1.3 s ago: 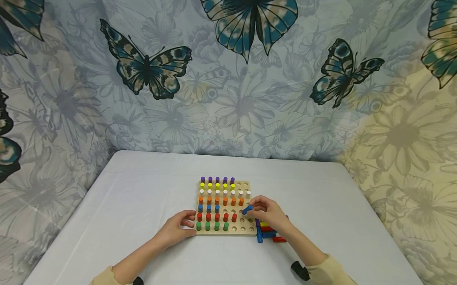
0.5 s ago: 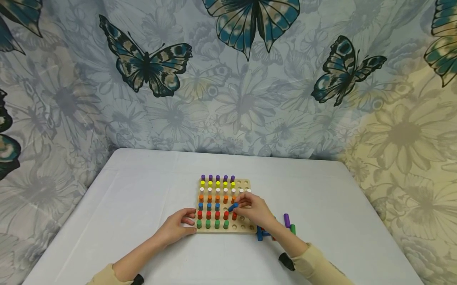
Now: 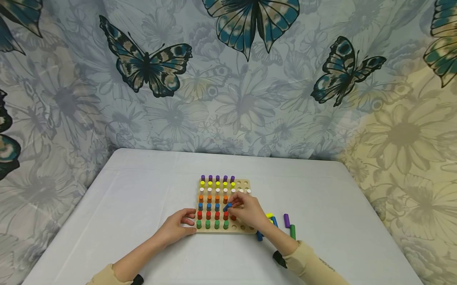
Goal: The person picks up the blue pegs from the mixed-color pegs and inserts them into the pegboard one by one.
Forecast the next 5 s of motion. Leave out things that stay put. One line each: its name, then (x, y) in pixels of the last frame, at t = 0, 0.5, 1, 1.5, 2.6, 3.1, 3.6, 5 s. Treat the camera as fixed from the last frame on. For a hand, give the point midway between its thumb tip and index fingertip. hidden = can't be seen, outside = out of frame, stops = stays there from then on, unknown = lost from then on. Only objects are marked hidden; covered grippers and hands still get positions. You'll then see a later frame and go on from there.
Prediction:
right hand: (235, 207) (234, 207) (234, 208) (236, 208) (258, 213) (271, 218) (281, 220) (281, 223)

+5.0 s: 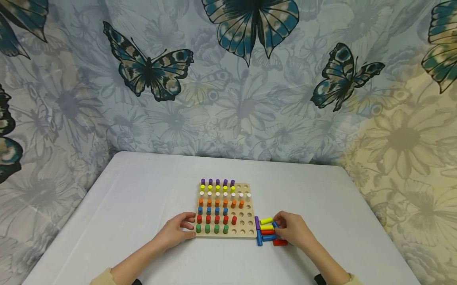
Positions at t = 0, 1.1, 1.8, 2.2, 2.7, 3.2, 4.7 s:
blue peg: (276, 226) (276, 222) (272, 217) (266, 215) (256, 212) (247, 212) (235, 210)
right hand: (281, 227) (281, 225) (277, 219) (271, 216) (261, 214) (252, 214) (240, 211)

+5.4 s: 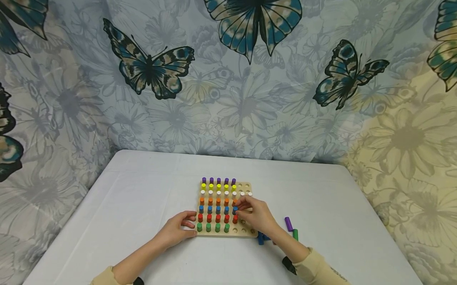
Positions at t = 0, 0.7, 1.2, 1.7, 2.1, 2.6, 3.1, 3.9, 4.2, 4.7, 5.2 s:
blue peg: (267, 238) (267, 238) (267, 238) (267, 238) (267, 238) (267, 238) (271, 237) (271, 238) (270, 238) (269, 233) (264, 223)
right hand: (242, 210) (255, 210) (264, 217) (270, 225) (272, 230) (273, 234) (273, 239) (272, 241) (272, 240) (272, 234) (270, 224)

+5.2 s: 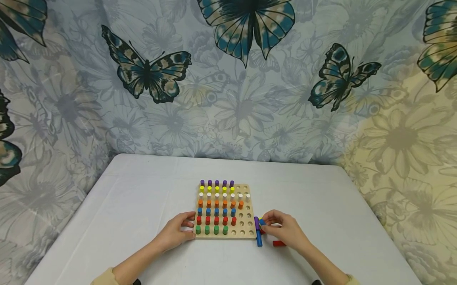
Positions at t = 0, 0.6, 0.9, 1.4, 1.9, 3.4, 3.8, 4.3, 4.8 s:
blue peg: (262, 224) (255, 216) (250, 213) (245, 211) (242, 211) stops
right hand: (268, 225) (261, 217) (255, 214) (250, 212) (248, 212) (251, 211) (258, 211) (266, 214) (267, 225)

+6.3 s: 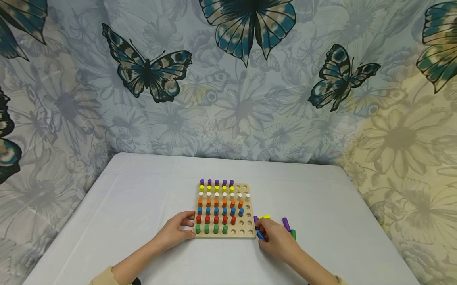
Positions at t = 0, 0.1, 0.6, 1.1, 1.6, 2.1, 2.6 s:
blue peg: (261, 236) (261, 236) (260, 236) (260, 233) (260, 225) (259, 216) (253, 212)
right hand: (263, 235) (264, 236) (264, 236) (266, 235) (266, 227) (265, 218) (260, 212)

